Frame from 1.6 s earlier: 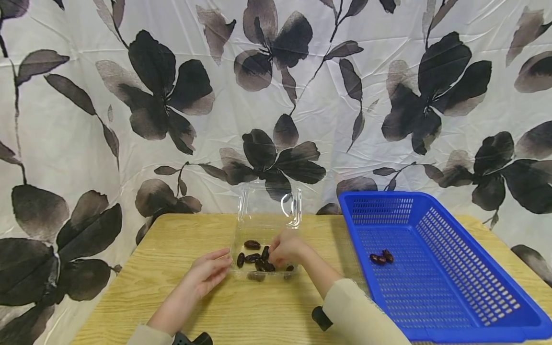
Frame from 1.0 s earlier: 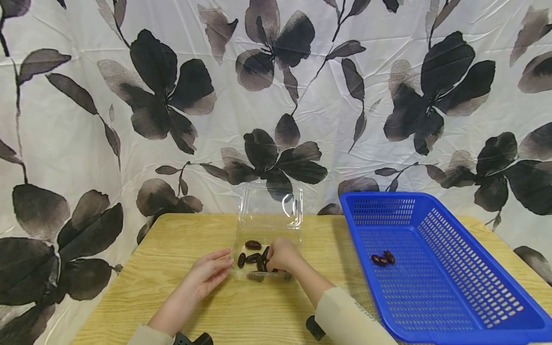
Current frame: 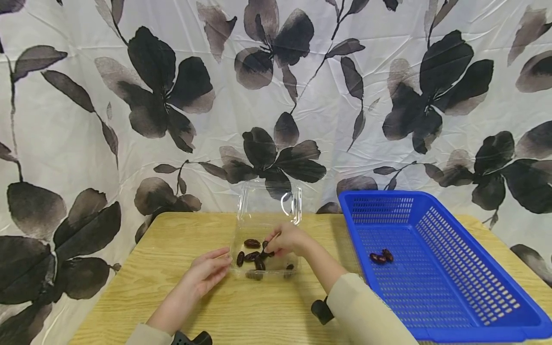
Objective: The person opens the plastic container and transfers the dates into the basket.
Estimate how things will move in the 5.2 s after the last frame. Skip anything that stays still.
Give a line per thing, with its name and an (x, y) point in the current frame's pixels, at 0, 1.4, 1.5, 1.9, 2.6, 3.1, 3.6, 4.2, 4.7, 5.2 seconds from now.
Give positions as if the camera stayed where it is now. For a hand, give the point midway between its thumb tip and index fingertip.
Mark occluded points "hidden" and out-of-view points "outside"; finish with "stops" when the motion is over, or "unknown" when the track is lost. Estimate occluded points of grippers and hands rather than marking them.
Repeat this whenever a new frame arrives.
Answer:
dark brown date: (268, 249) (319, 212) (325, 212) (353, 216) (379, 226) (389, 235) (395, 245) (401, 262) stops
right hand: (259, 247) (308, 209) (315, 210) (342, 214) (366, 224) (374, 233) (384, 244) (388, 246) (350, 206) (293, 217)

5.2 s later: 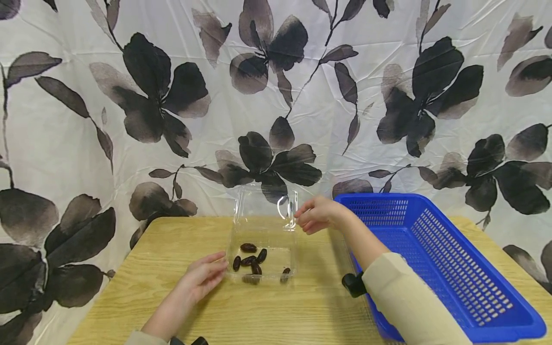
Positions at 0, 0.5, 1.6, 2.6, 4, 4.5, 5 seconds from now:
dark brown date: (261, 256) (261, 256) (260, 258) (259, 245) (285, 216) (309, 211) (334, 210)
right hand: (289, 220) (261, 240) (252, 253) (250, 240) (274, 212) (297, 206) (321, 205)

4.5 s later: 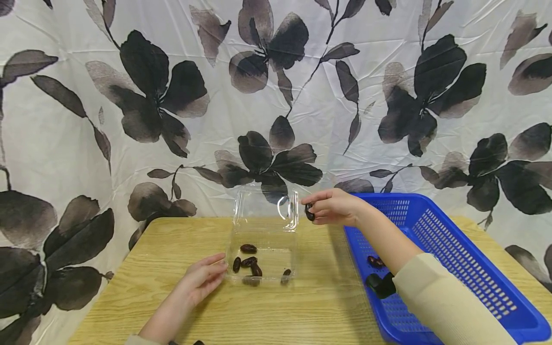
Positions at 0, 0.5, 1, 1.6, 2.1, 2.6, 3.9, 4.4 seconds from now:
dark brown date: (310, 212) (336, 211) (355, 221) (377, 233) (400, 249) (405, 264) hidden (405, 265)
right hand: (297, 206) (322, 206) (340, 215) (362, 229) (389, 244) (396, 254) (293, 230) (272, 261)

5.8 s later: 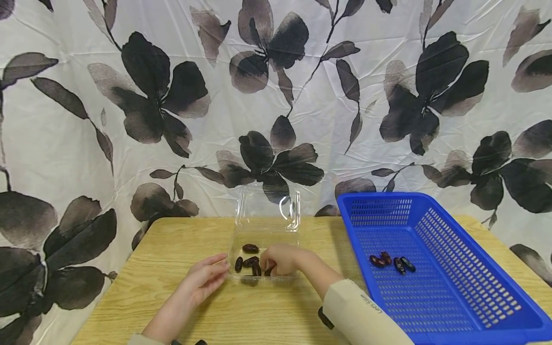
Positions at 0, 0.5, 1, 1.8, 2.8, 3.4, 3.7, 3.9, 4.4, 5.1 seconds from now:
dark brown date: (269, 270) (264, 260) (265, 244) (265, 221) (308, 201) (345, 208) (357, 218) (365, 229) (373, 256) (370, 260)
right hand: (262, 271) (258, 260) (255, 240) (257, 219) (297, 198) (336, 203) (348, 213) (352, 224) (362, 253) (362, 250)

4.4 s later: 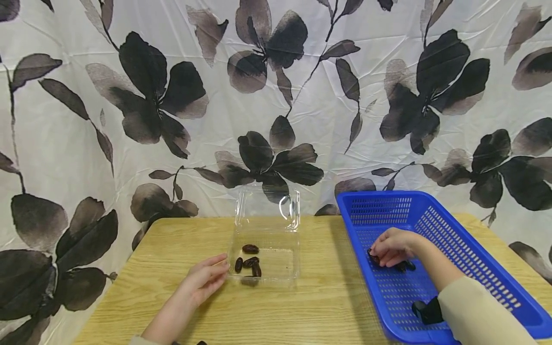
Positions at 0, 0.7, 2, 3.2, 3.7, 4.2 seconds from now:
dark brown date: (256, 270) (256, 270) (256, 270) (256, 271) (257, 262) (270, 234)
right hand: (362, 253) (361, 250) (275, 223) (246, 269) (248, 255) (261, 230)

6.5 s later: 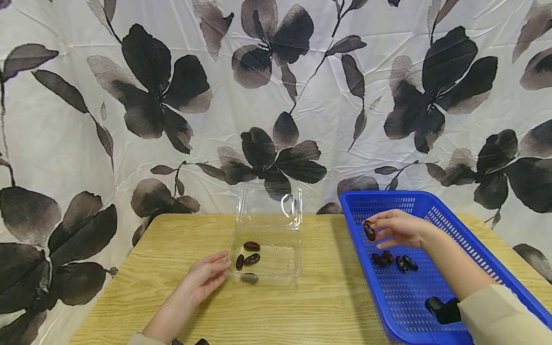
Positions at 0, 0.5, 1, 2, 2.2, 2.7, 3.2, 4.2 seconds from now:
dark brown date: (369, 230) (372, 238) (373, 246) (366, 246) stops
right hand: (357, 226) (361, 235) (362, 243) (331, 204) (314, 205) (280, 220) (256, 249) (239, 273)

